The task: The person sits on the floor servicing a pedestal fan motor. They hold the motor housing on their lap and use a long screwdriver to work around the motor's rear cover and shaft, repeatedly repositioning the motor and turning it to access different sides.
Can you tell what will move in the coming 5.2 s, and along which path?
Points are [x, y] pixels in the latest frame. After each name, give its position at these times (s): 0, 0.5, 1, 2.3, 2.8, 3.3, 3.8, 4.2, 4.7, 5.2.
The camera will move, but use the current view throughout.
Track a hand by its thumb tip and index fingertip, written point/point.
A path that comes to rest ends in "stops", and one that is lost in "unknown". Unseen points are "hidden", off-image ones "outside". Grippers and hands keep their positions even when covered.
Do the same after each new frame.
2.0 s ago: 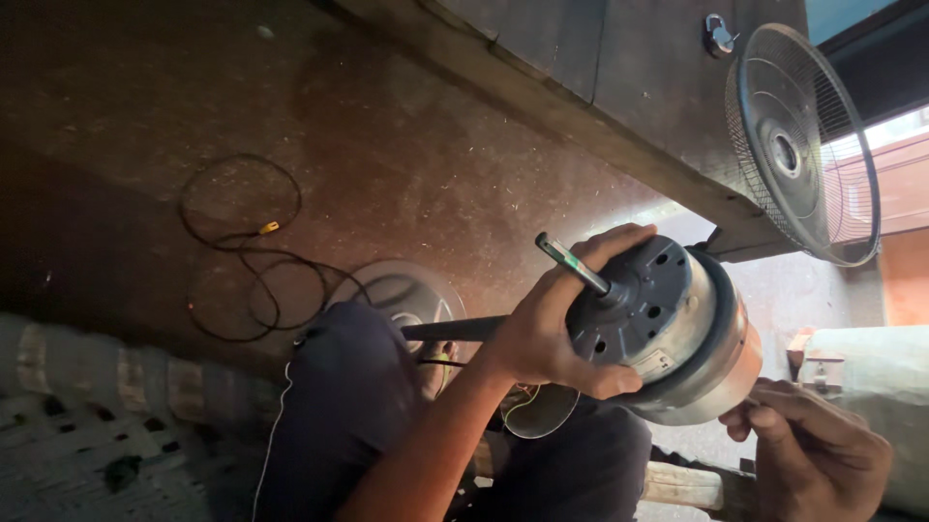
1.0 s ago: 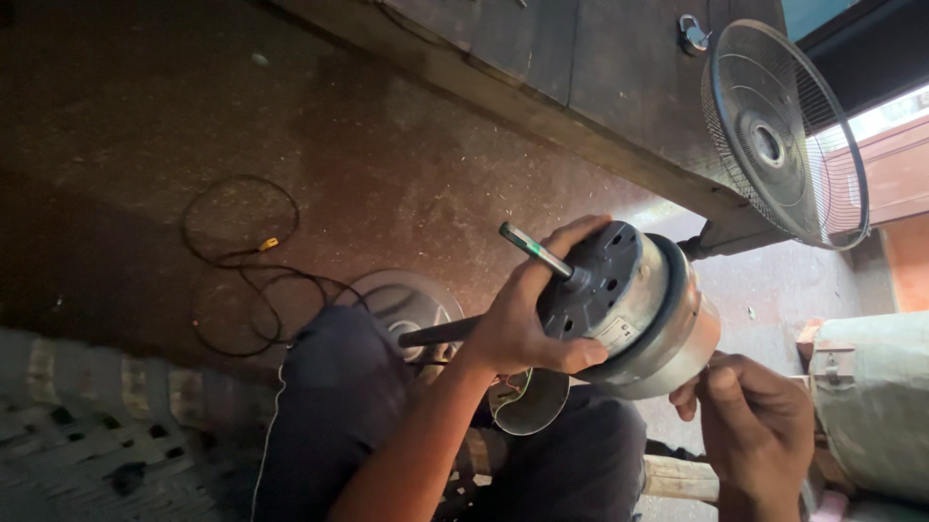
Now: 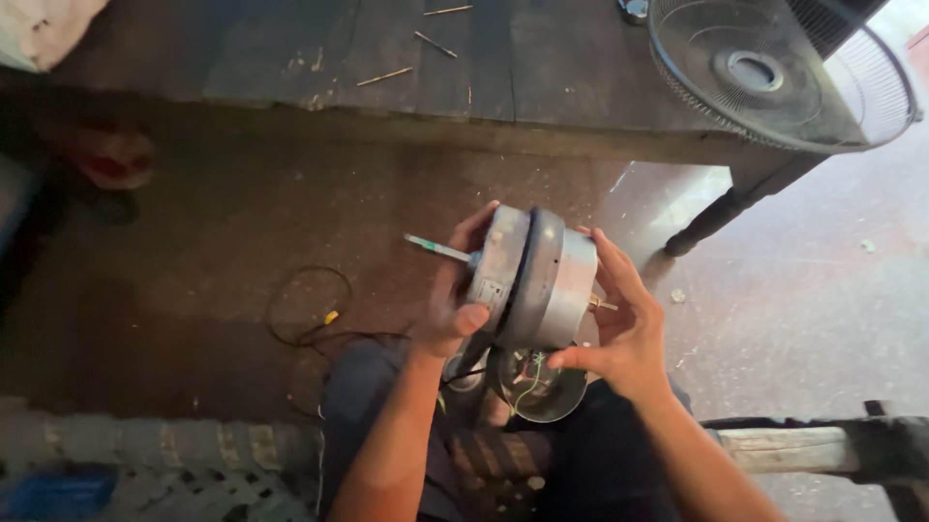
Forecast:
pedestal fan motor: [533, 278] [527, 280] [538, 280] [573, 280] [545, 278] [541, 279] [548, 276] [566, 278] [561, 277] [550, 279]
left hand: [481, 314]/[494, 206] [478, 327]/[490, 206] [489, 322]/[500, 211] [518, 332]/[519, 214] [539, 337]/[524, 216] [531, 331]/[528, 216] [541, 319]/[530, 216] [529, 313]/[528, 203] [513, 301]/[530, 205] [505, 312]/[521, 208]
right hand: [549, 360]/[595, 229] [548, 372]/[588, 232] [562, 367]/[601, 232] [592, 368]/[672, 235] [745, 323]/[735, 343] [705, 323]/[715, 333] [741, 324]/[743, 345] [577, 374]/[659, 233] [556, 360]/[617, 221] [539, 356]/[614, 226]

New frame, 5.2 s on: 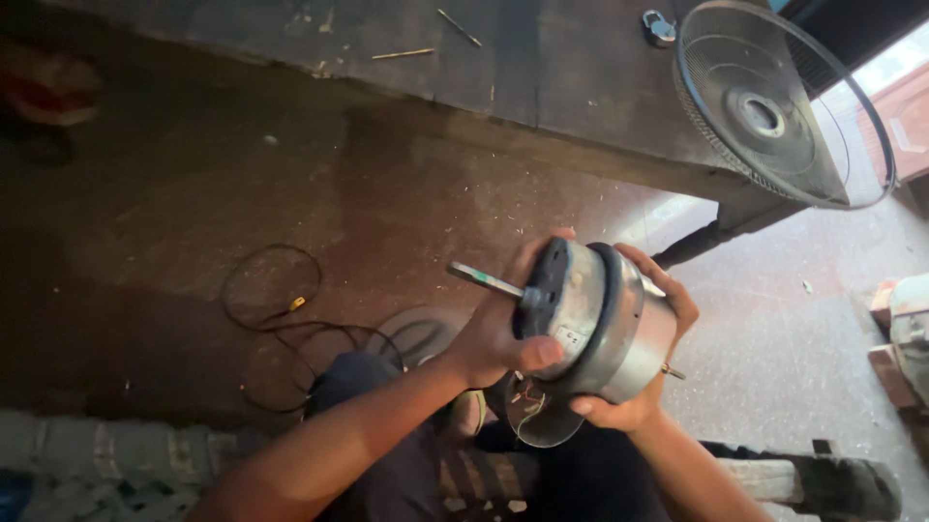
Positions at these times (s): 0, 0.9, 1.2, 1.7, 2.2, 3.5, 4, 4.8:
pedestal fan motor: [597, 319] [569, 318] [570, 322] [577, 320] [564, 305] [581, 324] [584, 318] [597, 318]
long brass bolt: [674, 373] [674, 373] [674, 373] [674, 373] [674, 373] [674, 373] [681, 372] [695, 371]
left hand: [556, 355]/[564, 234] [523, 349]/[537, 225] [534, 358]/[541, 230] [538, 350]/[543, 226] [502, 319]/[501, 250] [608, 368]/[526, 300] [601, 361]/[531, 293] [617, 363]/[532, 291]
right hand: [577, 400]/[667, 271] [564, 412]/[642, 278] [564, 418]/[641, 280] [563, 410]/[640, 274] [569, 402]/[637, 260] [624, 410]/[692, 279] [640, 355]/[645, 347] [697, 369]/[679, 367]

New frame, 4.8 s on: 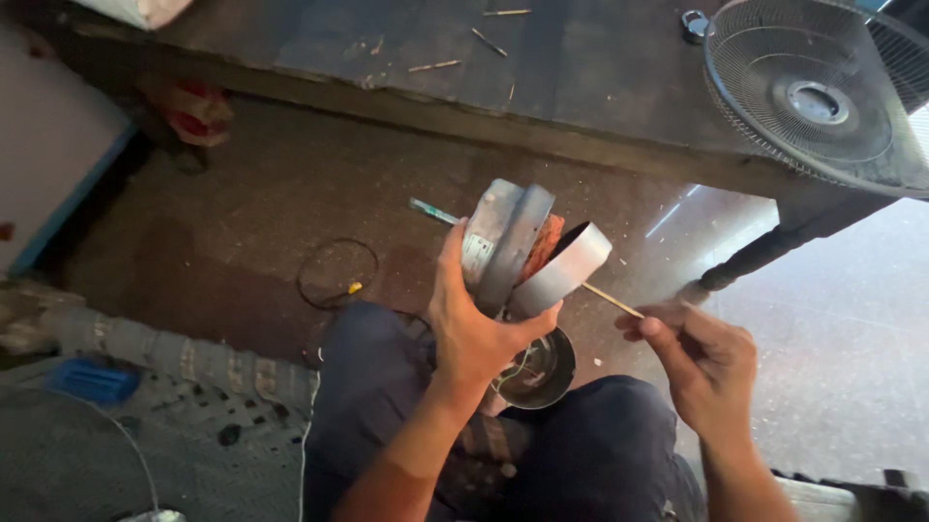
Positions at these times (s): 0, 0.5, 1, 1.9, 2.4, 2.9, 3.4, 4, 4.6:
long brass bolt: [614, 302] [595, 308] stops
left hand: [552, 299]/[460, 219] [555, 301]/[462, 222] [550, 312]/[452, 227] [519, 338]/[455, 232] [465, 290]/[467, 239] [457, 275]/[483, 219] [446, 263]/[482, 196] [457, 251]/[490, 197] [450, 217]/[483, 223]
right hand: [644, 317]/[632, 319] [667, 321]/[637, 256] [502, 325]/[579, 215] [512, 322]/[571, 199] [530, 322]/[590, 209] [534, 320]/[599, 212] [513, 322]/[576, 208] [517, 342]/[588, 208] [538, 338]/[592, 252]

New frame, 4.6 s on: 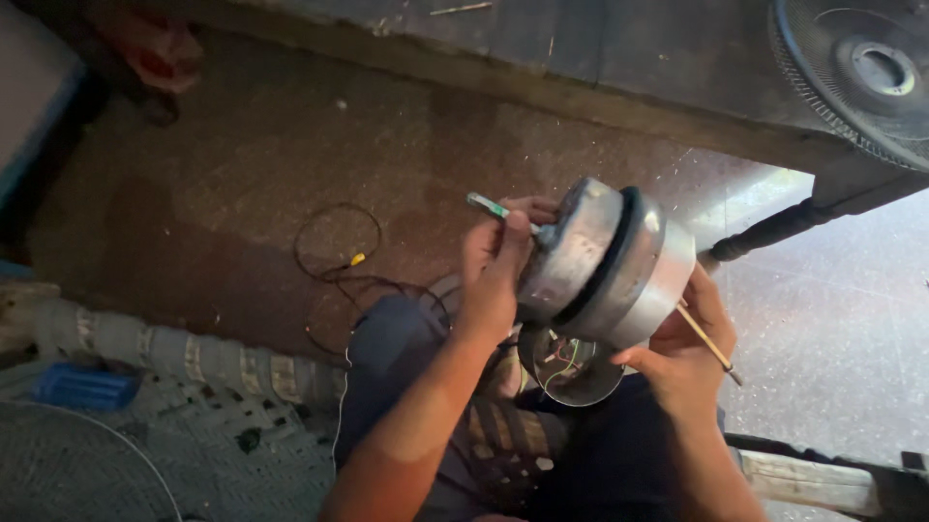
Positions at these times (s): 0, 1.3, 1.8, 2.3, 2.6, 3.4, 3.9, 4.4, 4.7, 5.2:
pedestal fan motor: [610, 262] [612, 259] [608, 263] [599, 261] [590, 260] [591, 255] [600, 262] [611, 262] [607, 259] [595, 260]
left hand: [514, 212]/[547, 216] [514, 201]/[539, 208] [513, 210]/[538, 211] [507, 205]/[528, 214] [498, 201]/[521, 212] [501, 201]/[522, 203] [519, 222]/[537, 218] [554, 218]/[563, 185] [551, 214]/[570, 183] [544, 211]/[567, 189]
right hand: [620, 357]/[674, 254] [635, 357]/[683, 263] [625, 359]/[684, 255] [617, 357]/[670, 248] [613, 357]/[665, 246] [611, 350]/[660, 236] [625, 351]/[664, 233] [624, 359]/[679, 246] [622, 345]/[671, 241] [598, 350]/[655, 237]

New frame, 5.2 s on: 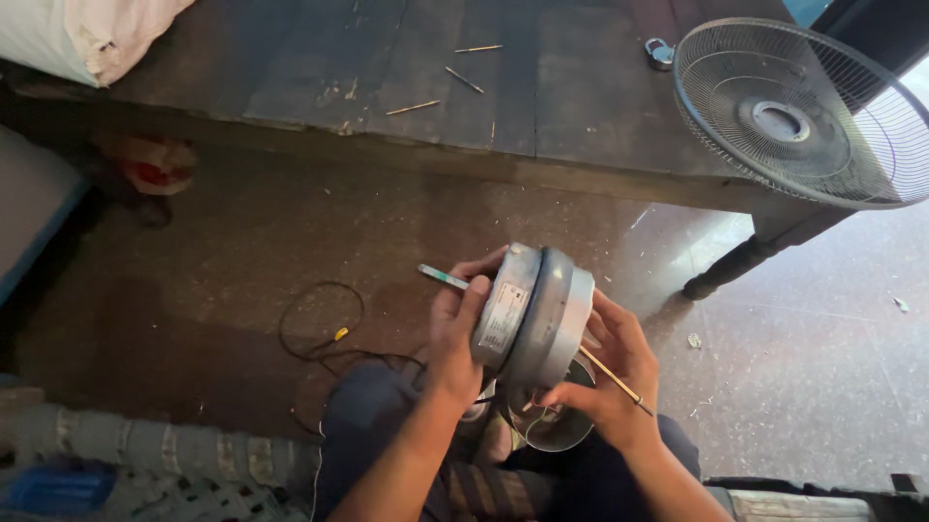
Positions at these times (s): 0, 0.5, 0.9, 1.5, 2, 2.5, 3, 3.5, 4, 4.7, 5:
pedestal fan motor: [534, 316] [566, 311] [562, 317] [561, 319] [543, 318] [544, 317] [543, 316] [528, 316] [553, 311] [543, 312] [543, 311]
long brass bolt: [615, 380] [615, 380] [615, 380] [615, 380] [635, 380] [640, 371] [640, 364] [595, 352] [614, 345] [665, 354] [660, 354]
left hand: [481, 278]/[503, 256] [510, 285]/[525, 252] [510, 358]/[518, 268] [514, 367]/[526, 267] [488, 355]/[511, 258] [488, 363]/[513, 260] [489, 362]/[515, 264] [471, 356]/[489, 263] [502, 351]/[515, 263] [515, 366]/[532, 270] [517, 368]/[532, 270]
right hand: [546, 401]/[588, 290] [576, 391]/[627, 298] [577, 401]/[670, 291] [572, 410]/[650, 294] [663, 405]/[655, 396] [683, 392]/[668, 395] [675, 384]/[668, 380] [579, 348]/[573, 349] [636, 344]/[640, 356] [699, 361]/[703, 373] [685, 361]/[693, 364]

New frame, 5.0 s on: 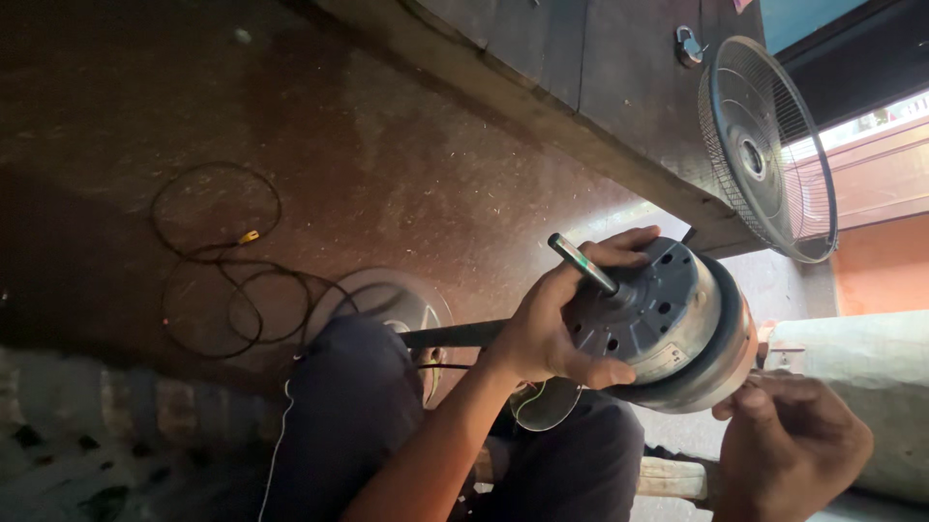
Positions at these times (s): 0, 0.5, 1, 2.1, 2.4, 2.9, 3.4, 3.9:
pedestal fan motor: [663, 323] [664, 324] [666, 325] [669, 324] [663, 324] [634, 315] [606, 303] [602, 308]
long brass bolt: [742, 386] [739, 385] [735, 383] [748, 387] [718, 382] [730, 414] hidden hidden
left hand: [626, 381]/[642, 268] [633, 376]/[639, 265] [628, 370]/[640, 258] [637, 379]/[642, 264] [620, 368]/[607, 236] [592, 356]/[602, 216] [623, 326]/[597, 211] [622, 324]/[601, 217]
right hand: [744, 391]/[743, 392] [744, 382]/[739, 393] [729, 390]/[745, 371] [763, 395]/[746, 406] [752, 402]/[739, 417] [770, 404]/[755, 401] [571, 391]/[653, 269] [564, 395]/[644, 273]

